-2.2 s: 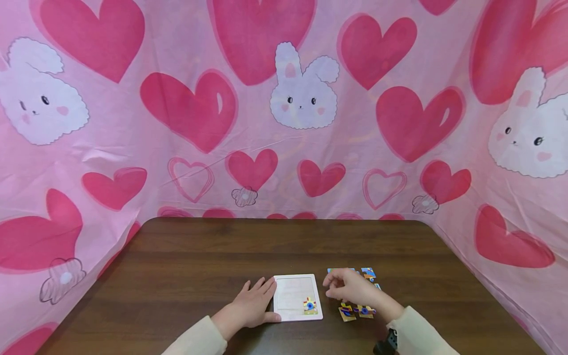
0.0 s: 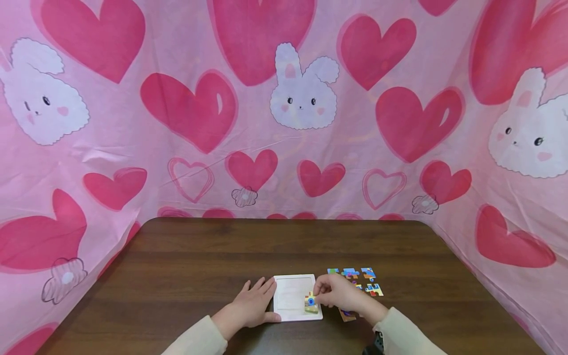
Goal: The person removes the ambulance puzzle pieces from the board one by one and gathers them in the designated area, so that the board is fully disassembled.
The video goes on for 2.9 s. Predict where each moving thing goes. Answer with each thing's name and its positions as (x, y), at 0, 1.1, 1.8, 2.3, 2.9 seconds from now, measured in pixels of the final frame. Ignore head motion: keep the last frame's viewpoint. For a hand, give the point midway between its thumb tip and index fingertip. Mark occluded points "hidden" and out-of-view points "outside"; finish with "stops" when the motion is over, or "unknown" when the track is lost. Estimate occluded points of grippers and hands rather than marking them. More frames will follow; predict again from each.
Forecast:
yellow and blue puzzle piece: (311, 303) (341, 287) (376, 294) (385, 307) (385, 309)
right hand: (315, 303) (348, 287) (383, 294) (392, 307) (392, 309)

